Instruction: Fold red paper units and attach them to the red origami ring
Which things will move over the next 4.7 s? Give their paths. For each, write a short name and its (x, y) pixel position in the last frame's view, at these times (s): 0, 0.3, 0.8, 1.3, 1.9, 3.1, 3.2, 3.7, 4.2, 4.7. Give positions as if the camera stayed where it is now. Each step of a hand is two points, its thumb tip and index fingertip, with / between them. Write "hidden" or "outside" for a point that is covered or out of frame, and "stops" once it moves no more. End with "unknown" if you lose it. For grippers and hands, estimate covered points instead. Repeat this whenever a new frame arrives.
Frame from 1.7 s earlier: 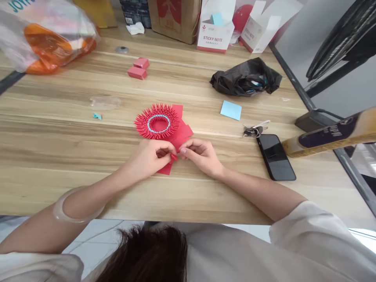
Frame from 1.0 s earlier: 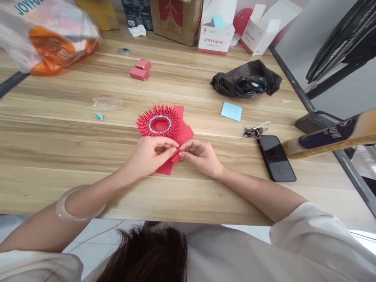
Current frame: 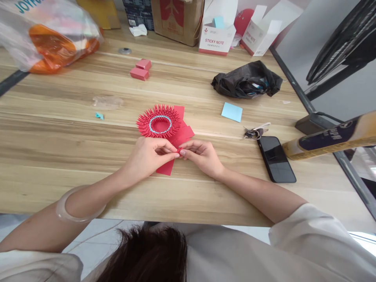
right hand: (180, 154)/(180, 150) (181, 153)/(181, 154) (182, 153)/(181, 152) (182, 151)/(181, 150) (183, 157)/(181, 152) (186, 146)/(185, 149) (186, 146)/(185, 149) (185, 157)/(180, 156) (185, 161)/(179, 165) (184, 161)/(177, 164)

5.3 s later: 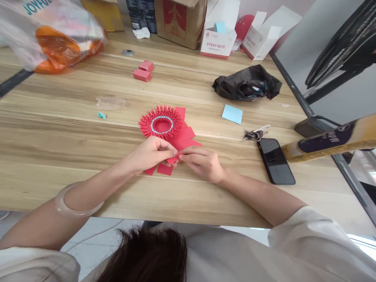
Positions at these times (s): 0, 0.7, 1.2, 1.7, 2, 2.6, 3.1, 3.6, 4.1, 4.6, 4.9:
small folded red paper piece: (175, 157) (178, 155) (178, 156) (177, 159) (180, 160) (178, 148) (180, 148) (181, 149) stops
left hand: (179, 155)/(180, 161) (177, 155)/(179, 160) (176, 155)/(178, 160) (178, 157)/(176, 163) (177, 160)/(175, 166) (178, 150)/(175, 157) (181, 153)/(177, 160) (182, 157)/(178, 164) (182, 155)/(178, 163) (182, 152)/(181, 153) (182, 151)/(180, 153)
right hand: (185, 161)/(178, 164) (180, 157)/(180, 159) (181, 153)/(182, 157) (181, 156)/(181, 158) (181, 155)/(183, 158) (183, 158)/(179, 156) (185, 152)/(187, 151) (184, 152)/(188, 153) (183, 153)/(188, 150) (181, 156)/(187, 150) (182, 156)/(186, 149)

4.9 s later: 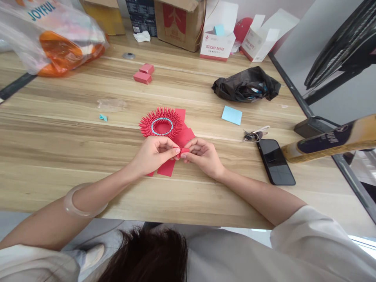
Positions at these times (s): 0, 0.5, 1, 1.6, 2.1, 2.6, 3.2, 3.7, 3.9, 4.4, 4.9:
right hand: (182, 157)/(186, 150) (184, 153)/(183, 149) (184, 152)/(183, 149) (184, 154)/(183, 149) (181, 158)/(180, 154) (182, 155)/(180, 152) (181, 157)/(180, 152) (183, 155)/(182, 153) (183, 155)/(182, 152) (186, 150)/(183, 151) (184, 151)/(183, 153)

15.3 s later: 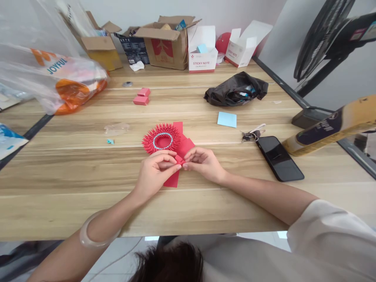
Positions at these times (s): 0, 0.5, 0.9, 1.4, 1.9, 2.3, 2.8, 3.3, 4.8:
right hand: (184, 168)/(186, 160) (185, 163)/(184, 160) (185, 167)/(183, 161) (183, 168)/(186, 163) (183, 170)/(183, 162) (183, 168)/(186, 166) (184, 167)/(188, 167) (188, 171)/(181, 173) (185, 163)/(183, 169)

